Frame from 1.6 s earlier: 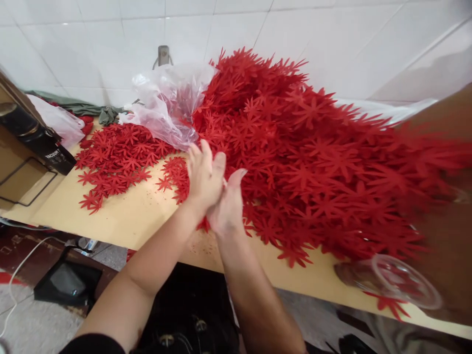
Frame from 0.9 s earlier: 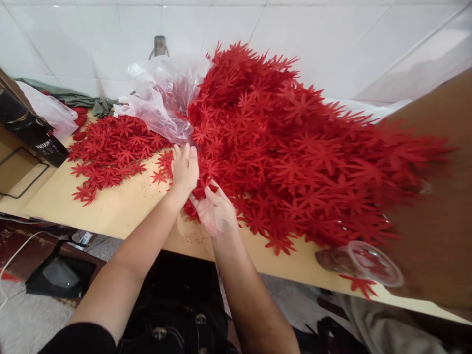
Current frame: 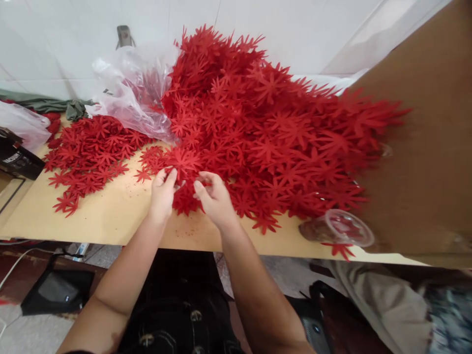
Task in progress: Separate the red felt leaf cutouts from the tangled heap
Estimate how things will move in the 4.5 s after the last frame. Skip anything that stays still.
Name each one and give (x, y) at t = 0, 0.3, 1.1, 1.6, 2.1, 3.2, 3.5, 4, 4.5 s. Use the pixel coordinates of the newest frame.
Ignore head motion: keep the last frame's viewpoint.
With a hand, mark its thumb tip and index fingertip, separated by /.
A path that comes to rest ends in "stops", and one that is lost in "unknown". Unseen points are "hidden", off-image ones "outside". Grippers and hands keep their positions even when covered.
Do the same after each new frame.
small stack of red felt leaves: (183, 163) (189, 159) (206, 176) (205, 181) (212, 184) (207, 192) (210, 193) stops
left hand: (178, 170)/(178, 170) (180, 169)/(176, 168) (200, 183)/(199, 180) (201, 186)/(198, 183) (207, 188)/(205, 185) (198, 196)/(201, 187) (217, 199)/(211, 193) (210, 195)/(208, 197) (209, 194)/(204, 197)
right hand: (198, 182)/(199, 176) (329, 203)/(330, 199) (305, 196)/(296, 203) (361, 215)/(376, 198) unknown

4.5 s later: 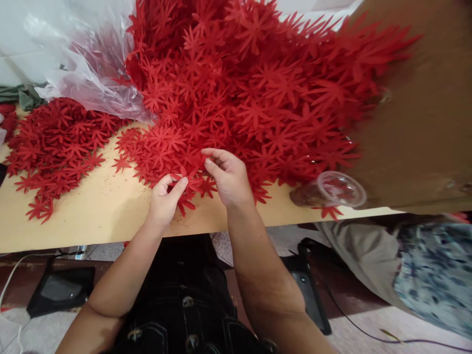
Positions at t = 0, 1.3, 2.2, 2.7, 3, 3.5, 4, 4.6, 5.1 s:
small stack of red felt leaves: (190, 180) (190, 186) (147, 210) (153, 210) (182, 186) (190, 178) (210, 181) (215, 180) (218, 176)
left hand: (189, 178)/(185, 181) (189, 183)/(183, 182) (147, 199)/(151, 198) (156, 202)/(160, 198) (183, 182)/(182, 168) (195, 171)/(190, 164) (216, 172)/(205, 155) (217, 173)/(214, 172) (219, 173)/(217, 169)
right hand: (203, 157)/(206, 153) (201, 170)/(204, 173) (193, 155)/(201, 158) (193, 155)/(192, 155) (184, 165)/(189, 166) (240, 153)/(241, 149) (212, 179)/(213, 173) (228, 172)/(225, 177) (228, 165)/(228, 177)

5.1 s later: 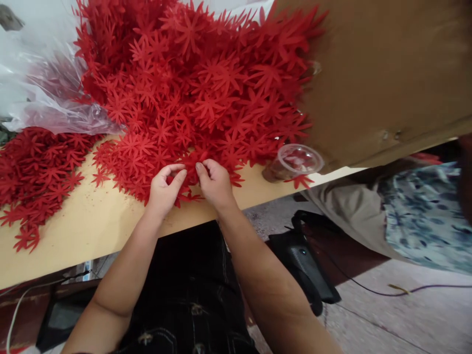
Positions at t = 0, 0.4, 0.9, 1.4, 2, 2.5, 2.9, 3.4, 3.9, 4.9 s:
small stack of red felt leaves: (187, 174) (186, 167) (187, 173) (179, 167) (176, 169) (184, 170) (183, 170) (180, 176) (185, 171) (184, 169)
left hand: (187, 171)/(185, 167) (184, 168)/(185, 169) (181, 167)/(182, 169) (177, 168)/(175, 164) (168, 170)/(163, 159) (180, 172)/(176, 170) (183, 174)/(181, 175) (179, 174)/(180, 172) (193, 179)/(188, 173) (187, 178)/(182, 179)
right hand: (193, 162)/(197, 173) (190, 163)/(193, 169) (197, 156)/(198, 160) (180, 167)/(185, 165) (192, 148)/(197, 143) (189, 156)/(193, 162) (191, 158)/(191, 162) (189, 162)/(193, 154) (190, 162)/(189, 172) (188, 165)/(189, 166)

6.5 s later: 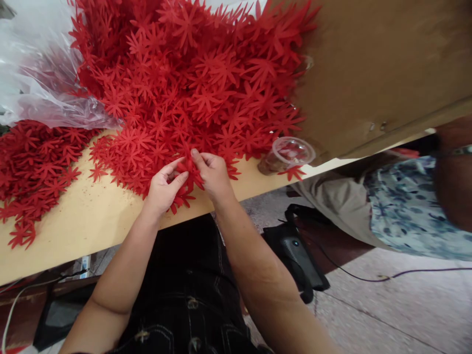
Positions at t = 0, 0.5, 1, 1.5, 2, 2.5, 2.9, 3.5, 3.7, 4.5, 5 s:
small stack of red felt leaves: (189, 166) (174, 169) (184, 159) (181, 160) (181, 163) (184, 159) (182, 161) (167, 174) (163, 174) (177, 161) (177, 159)
left hand: (190, 173)/(185, 162) (171, 165)/(169, 165) (182, 165)/(178, 159) (180, 166)/(176, 168) (175, 163)/(173, 165) (184, 163)/(178, 164) (175, 159)/(169, 160) (162, 154)/(173, 156) (152, 153)/(169, 156) (181, 165)/(174, 150) (173, 156)/(174, 157)
right hand: (190, 150)/(194, 169) (198, 143)/(198, 151) (181, 161)/(183, 162) (183, 157)/(191, 172) (193, 145)/(199, 135) (191, 149)/(194, 164) (198, 140)/(198, 138) (193, 145)/(192, 154) (185, 151)/(191, 138) (185, 150)/(189, 165) (177, 156)/(180, 161)

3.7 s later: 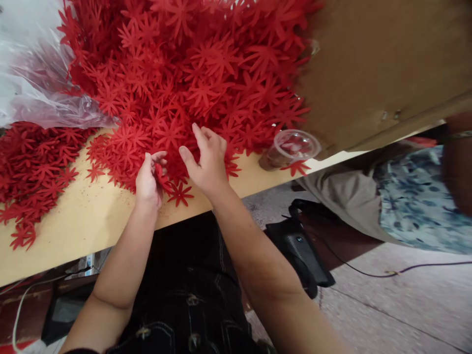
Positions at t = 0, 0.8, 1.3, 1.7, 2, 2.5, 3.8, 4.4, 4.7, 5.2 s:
small stack of red felt leaves: (160, 173) (174, 160) (173, 157) (176, 155) (174, 154) hidden (158, 151) (158, 150) (158, 150) (152, 146)
left hand: (147, 151)/(166, 154) (178, 163)/(170, 148) (169, 154)/(171, 155) (143, 145)/(140, 147) (161, 165)/(160, 144) (142, 148)/(138, 152) (159, 154)/(156, 158) (149, 152)/(148, 147) (162, 152)/(164, 144) (142, 141)/(144, 142)
right hand: (181, 148)/(188, 134) (181, 148)/(186, 163) (172, 155)/(176, 159) (181, 150)/(186, 154) (180, 147)/(180, 149) (174, 186)/(176, 172) (159, 154)/(163, 151) (164, 143)/(175, 148) (156, 143)/(167, 150) (154, 141)/(165, 151)

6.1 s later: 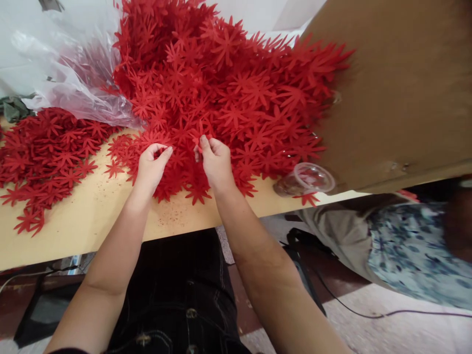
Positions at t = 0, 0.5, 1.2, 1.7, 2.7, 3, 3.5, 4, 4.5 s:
small stack of red felt leaves: (176, 149) (183, 144) (167, 136) (176, 147) (174, 154) (180, 147) (186, 142) (167, 138) (175, 147)
left hand: (172, 148)/(170, 153) (180, 153)/(178, 153) (174, 150)/(172, 151) (171, 155)/(172, 144) (168, 148)/(173, 152) (171, 146)/(180, 142) (181, 152)/(180, 143) (159, 145)/(162, 150) (164, 153)/(160, 160)
right hand: (202, 132)/(197, 152) (187, 140)/(190, 160) (182, 133)/(182, 125) (191, 132)/(198, 132) (167, 161)/(174, 146) (177, 150)/(175, 151) (195, 128)/(195, 150) (173, 150)/(171, 157) (191, 134)/(189, 151)

